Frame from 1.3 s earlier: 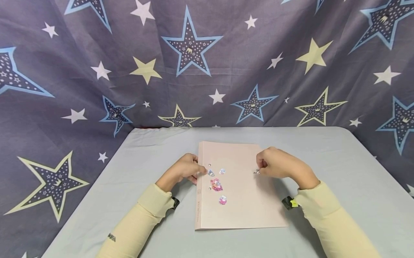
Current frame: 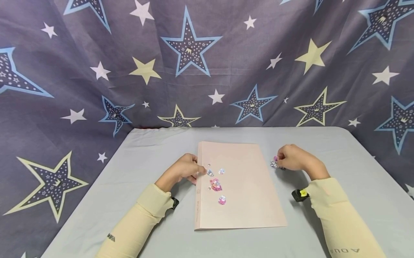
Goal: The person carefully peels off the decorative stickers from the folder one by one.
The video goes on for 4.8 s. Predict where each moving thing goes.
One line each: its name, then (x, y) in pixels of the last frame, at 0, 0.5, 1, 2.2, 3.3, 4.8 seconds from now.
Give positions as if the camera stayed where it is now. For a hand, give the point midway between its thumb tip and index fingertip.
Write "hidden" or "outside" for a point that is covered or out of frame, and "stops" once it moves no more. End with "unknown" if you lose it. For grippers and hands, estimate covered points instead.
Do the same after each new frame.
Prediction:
right hand: (273, 163) (275, 163) (275, 163) (252, 167) (232, 185) (218, 200)

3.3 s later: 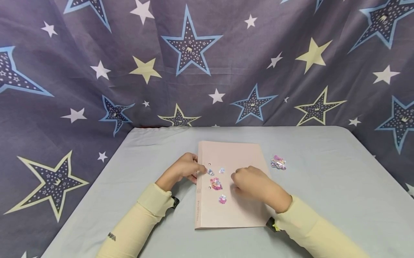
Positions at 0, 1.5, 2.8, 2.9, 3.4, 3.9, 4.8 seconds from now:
right hand: (233, 184) (218, 199) (218, 196) stops

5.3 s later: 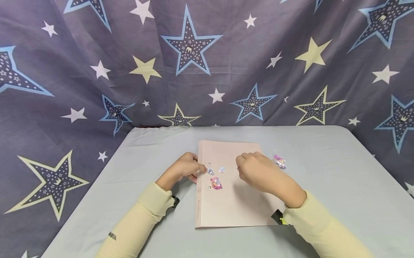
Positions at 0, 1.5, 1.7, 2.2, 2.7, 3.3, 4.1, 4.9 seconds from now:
right hand: (236, 168) (270, 152) (273, 155) (272, 159) (269, 162) (269, 162) (254, 162) (233, 173)

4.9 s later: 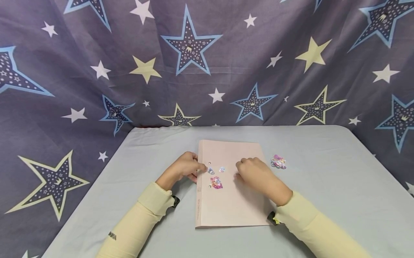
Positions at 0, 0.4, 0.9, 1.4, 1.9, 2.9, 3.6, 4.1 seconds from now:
right hand: (234, 173) (226, 179) (219, 185) (217, 187) (216, 185) (215, 183) stops

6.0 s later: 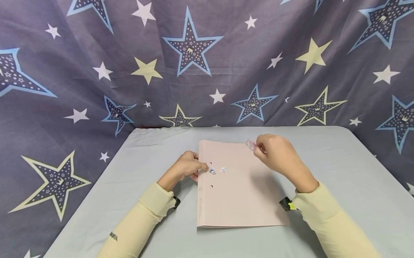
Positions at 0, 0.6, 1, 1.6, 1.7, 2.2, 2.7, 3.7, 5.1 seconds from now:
large pink cartoon sticker: (251, 145) (271, 143) (278, 150) (283, 156) (282, 158) (276, 159) (277, 160) stops
right hand: (252, 148) (270, 145) (278, 151) (281, 154) (280, 155) (274, 159) (273, 159) (232, 167) (219, 169)

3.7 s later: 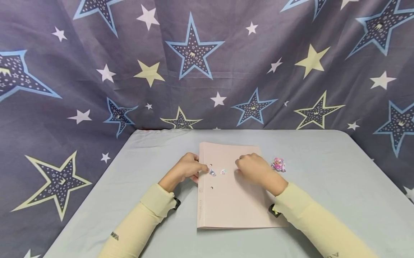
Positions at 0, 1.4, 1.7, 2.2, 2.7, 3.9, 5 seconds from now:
right hand: (233, 169) (220, 171) (221, 172) (221, 172) (220, 173) (221, 169) (223, 168)

